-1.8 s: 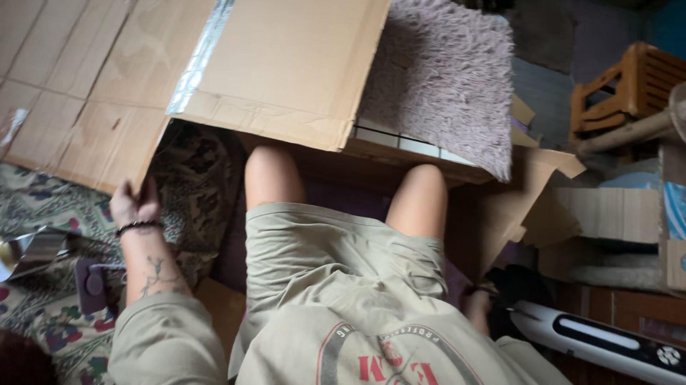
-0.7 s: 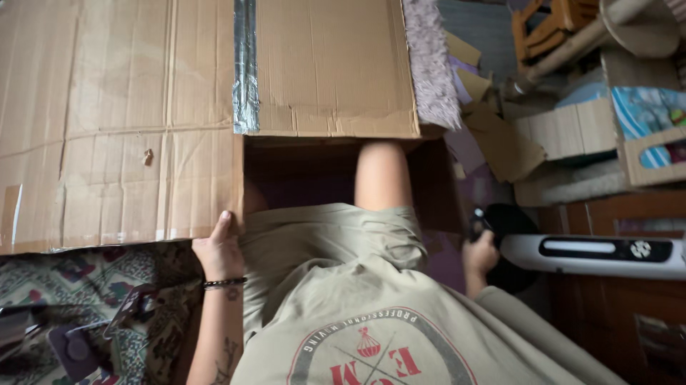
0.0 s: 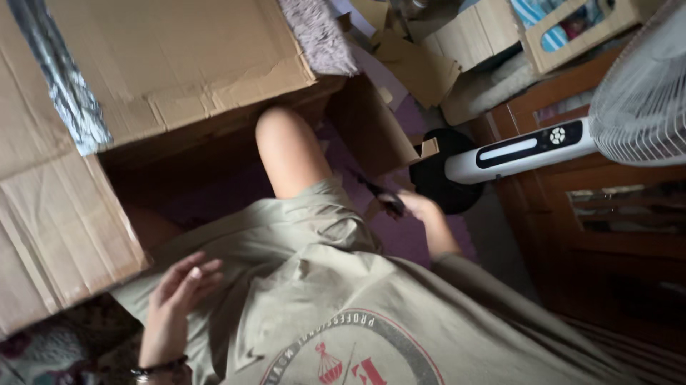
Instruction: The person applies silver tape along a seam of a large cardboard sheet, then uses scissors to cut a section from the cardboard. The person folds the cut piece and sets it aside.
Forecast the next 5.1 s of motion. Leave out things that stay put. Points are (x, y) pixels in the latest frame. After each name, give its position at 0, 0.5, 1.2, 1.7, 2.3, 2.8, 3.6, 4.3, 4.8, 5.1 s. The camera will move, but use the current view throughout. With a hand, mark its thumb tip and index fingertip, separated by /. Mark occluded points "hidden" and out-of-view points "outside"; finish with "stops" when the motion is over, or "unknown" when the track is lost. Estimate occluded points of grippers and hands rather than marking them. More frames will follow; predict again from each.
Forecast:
black scissors: (381, 195) (327, 112) (271, 70) (232, 60) (193, 22) stops
creased cardboard panel with clear tape: (122, 364) (122, 364) outside outside outside (124, 174) (205, 194) (261, 159) (262, 175) (251, 192)
left hand: (191, 270)/(200, 254) outside outside outside (45, 148)/outside outside (2, 258)/(63, 231) (135, 146)/(144, 145) (163, 181)/(146, 184) (151, 205)/(137, 208)
right hand: (381, 196)/(384, 209) (345, 123)/(341, 131) (301, 88)/(301, 72) (257, 77)/(248, 53) (226, 210)/(189, 167) (281, 65)/(284, 19) (389, 53)/(370, 50) (348, 114)/(338, 105) (342, 140)/(336, 117) (334, 146)/(322, 131)

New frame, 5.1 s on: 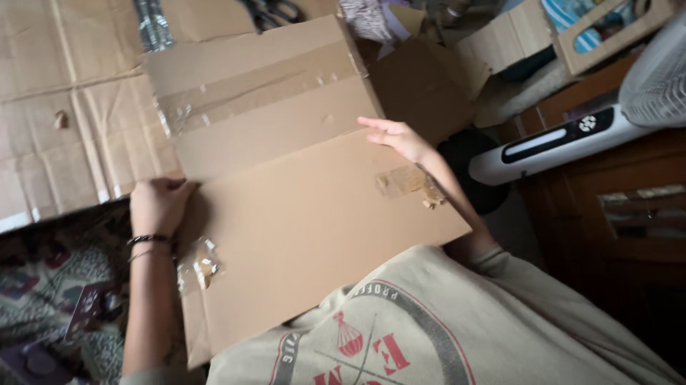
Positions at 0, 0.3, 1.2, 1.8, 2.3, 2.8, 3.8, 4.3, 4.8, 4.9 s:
creased cardboard panel with clear tape: (289, 176) (267, 184) (287, 179) (288, 187) (284, 185) (295, 171) (300, 122) (280, 67) (292, 76) (292, 72)
left hand: (194, 184)/(180, 186) (176, 192)/(171, 187) (201, 190)/(187, 197) (191, 192)/(188, 194) (186, 188)/(184, 182) (191, 173)/(191, 177) (187, 164)/(168, 158) (191, 125)/(149, 97) (196, 136)/(163, 116) (196, 155)/(165, 139)
right hand: (371, 136)/(360, 121) (374, 124)/(361, 114) (353, 94)/(360, 92) (361, 98)/(372, 97) (352, 97)/(357, 94) (359, 90)/(367, 90) unknown

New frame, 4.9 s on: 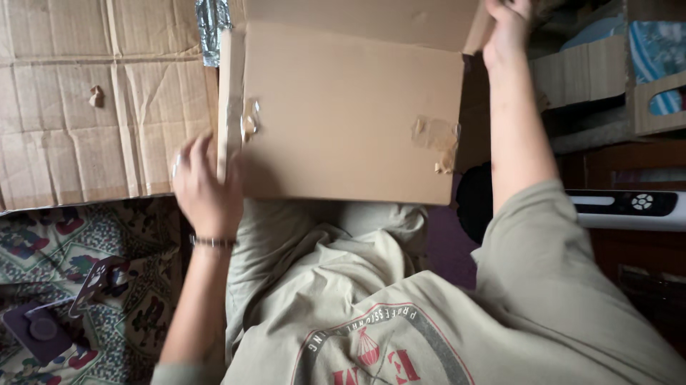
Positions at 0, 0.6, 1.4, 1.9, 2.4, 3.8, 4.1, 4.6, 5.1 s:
creased cardboard panel with clear tape: (348, 75) (388, 96) (387, 109) (396, 104) (398, 87) (345, 46) (344, 56) (333, 48) (307, 57)
left hand: (237, 154)/(209, 135) (322, 147)/(311, 132) (293, 114)/(272, 93) (290, 132)/(271, 121) (316, 202)/(316, 196) (241, 183)/(244, 187) (254, 182)/(258, 184) (253, 184)/(252, 185) (235, 178)/(233, 178)
right hand: outside (492, 123)/(496, 114) (460, 193)/(455, 181) (494, 168)/(491, 155) (577, 33)/(594, 4) outside outside outside outside

